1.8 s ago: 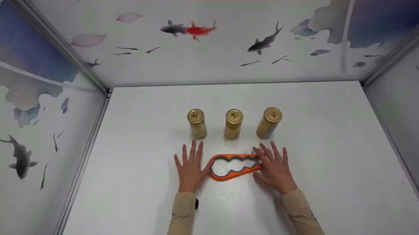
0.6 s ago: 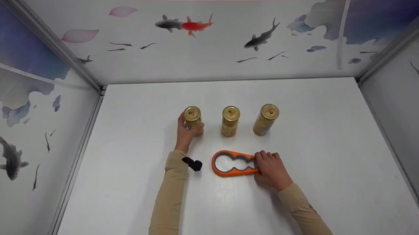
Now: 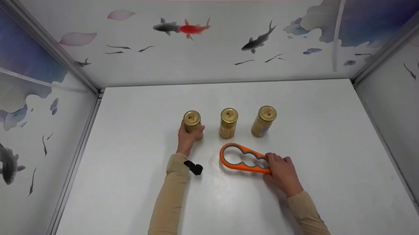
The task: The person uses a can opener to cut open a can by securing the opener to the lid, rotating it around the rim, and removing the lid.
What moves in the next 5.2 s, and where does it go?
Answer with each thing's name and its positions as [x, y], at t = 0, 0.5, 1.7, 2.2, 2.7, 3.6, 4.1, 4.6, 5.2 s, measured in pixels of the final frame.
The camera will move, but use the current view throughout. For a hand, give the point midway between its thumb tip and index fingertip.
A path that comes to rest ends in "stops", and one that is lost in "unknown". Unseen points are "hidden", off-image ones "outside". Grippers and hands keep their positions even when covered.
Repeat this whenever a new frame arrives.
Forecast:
orange and gray jar opener: [246, 159] [255, 154] [232, 146] [231, 146] [229, 145] [230, 151] [231, 157] [234, 167] [236, 176]
glass jar with yellowish contents: [194, 126] [200, 136] [228, 152] [231, 153] [231, 151] [230, 157] [231, 162] [233, 169] [233, 175]
gold metal jar lid: [192, 118] [198, 127] [229, 145] [233, 147] [232, 145] [232, 151] [233, 156] [236, 165] [238, 173]
left hand: [200, 122] [206, 131] [241, 144] [241, 149] [240, 149] [241, 154] [245, 158] [250, 169] [249, 180]
right hand: [268, 166] [278, 161] [257, 150] [255, 148] [255, 152] [253, 157] [253, 156] [259, 155] [258, 156]

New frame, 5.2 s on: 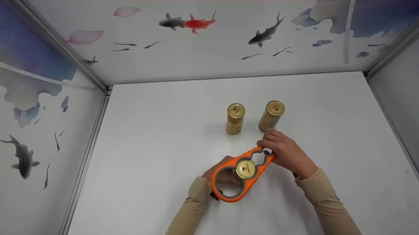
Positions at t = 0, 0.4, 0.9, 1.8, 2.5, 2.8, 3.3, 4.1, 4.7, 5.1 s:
orange and gray jar opener: [243, 172] [245, 170] [266, 148] [277, 146] [276, 152] [276, 152] [262, 149] [259, 151] [256, 152] [245, 155]
glass jar with yellowish contents: [240, 171] [240, 170] [234, 166] [216, 142] [208, 130] [208, 126] [207, 122] [207, 117] stops
gold metal jar lid: [245, 169] [248, 167] [267, 148] [277, 146] [277, 152] [276, 152] [263, 149] [259, 151] [256, 152] [246, 155]
left hand: [257, 175] [259, 170] [246, 169] [226, 141] [218, 129] [216, 124] [215, 120] [207, 117] [207, 142] [223, 148]
right hand: [265, 151] [268, 152] [291, 149] [300, 159] [299, 166] [297, 166] [286, 159] [282, 161] [279, 160] [268, 162]

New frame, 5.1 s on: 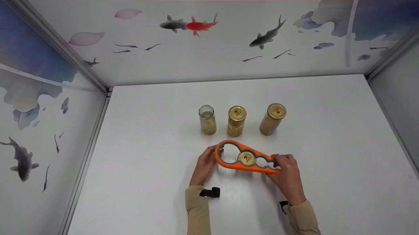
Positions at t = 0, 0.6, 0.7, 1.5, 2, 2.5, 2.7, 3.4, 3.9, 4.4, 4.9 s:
orange and gray jar opener: [246, 158] [239, 158] [237, 156] [238, 154] [242, 153] [254, 150] [258, 149] [266, 151] [275, 153] stops
gold metal jar lid: [247, 158] [239, 157] [238, 156] [239, 154] [237, 153] [230, 153] [226, 152] [212, 143] [211, 145] hidden hidden
left hand: [224, 150] [237, 152] [237, 150] [235, 150] [234, 149] [229, 148] [227, 146] [218, 141] [218, 145] stops
right hand: [269, 165] [261, 163] [260, 162] [260, 159] [264, 159] [277, 159] [281, 160] [289, 164] [298, 167] stops

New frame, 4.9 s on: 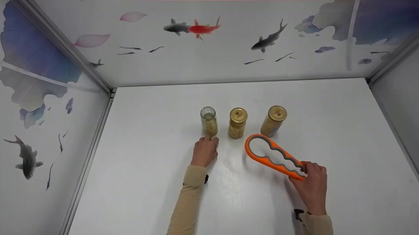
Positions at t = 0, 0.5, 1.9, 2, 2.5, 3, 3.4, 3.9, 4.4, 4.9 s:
orange and gray jar opener: [275, 157] [276, 157] [276, 158] [277, 158] [276, 159] [280, 154] [284, 146] [282, 145] [276, 143] [264, 142]
glass jar with yellowish contents: [237, 125] [237, 125] [238, 123] [237, 123] [237, 124] [238, 125] [238, 128] [238, 134] [237, 137] [244, 145]
gold metal jar lid: [238, 115] [238, 115] [238, 115] [238, 116] [238, 117] [238, 118] [240, 121] [239, 127] [238, 130] [246, 139]
left hand: [220, 147] [227, 142] [242, 123] [242, 124] [243, 126] [244, 127] [244, 130] [244, 135] [245, 138] [250, 148]
right hand: [298, 171] [299, 172] [299, 172] [299, 173] [299, 172] [303, 169] [307, 164] [304, 161] [299, 158] [289, 156]

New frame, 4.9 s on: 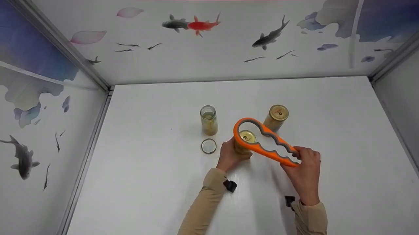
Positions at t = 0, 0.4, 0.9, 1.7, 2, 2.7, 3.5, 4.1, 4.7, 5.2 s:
orange and gray jar opener: [265, 142] [260, 145] [255, 146] [258, 149] [258, 151] [259, 161] [279, 154] [289, 155] [288, 159] [287, 160]
glass jar with yellowish contents: [244, 144] [249, 151] [253, 154] [254, 156] [253, 158] [254, 165] [250, 159] [247, 154] [244, 141] [242, 134]
gold metal jar lid: [246, 138] [252, 145] [256, 147] [258, 149] [257, 151] [258, 161] [279, 154] [288, 155] [288, 159] [286, 160]
left hand: [250, 147] [255, 153] [259, 155] [261, 158] [264, 158] [269, 167] [257, 164] [256, 156] [251, 145] [249, 139]
right hand: [290, 156] [286, 156] [281, 157] [283, 159] [283, 160] [285, 164] [303, 163] [313, 167] [313, 171] [311, 172]

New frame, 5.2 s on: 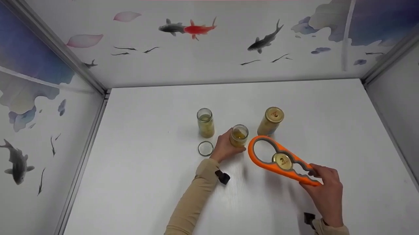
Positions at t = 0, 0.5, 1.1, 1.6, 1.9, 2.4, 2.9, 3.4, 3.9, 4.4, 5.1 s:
orange and gray jar opener: [283, 161] [280, 162] [278, 163] [275, 164] [274, 165] [270, 165] [263, 165] [258, 165] [247, 165] stops
glass jar with yellowish contents: [239, 136] [238, 131] [238, 126] stops
gold metal jar lid: [282, 161] [279, 162] [278, 163] [275, 164] [274, 165] [270, 165] [263, 165] [258, 165] [248, 165] [244, 166] [243, 164]
left hand: [246, 141] [245, 136] [244, 130] [243, 126] [241, 127] [238, 142] [245, 157] [249, 162] [248, 160] [242, 158] [240, 157]
right hand: [306, 173] [303, 173] [301, 175] [299, 175] [297, 175] [293, 175] [287, 174] [280, 173] [270, 172] stops

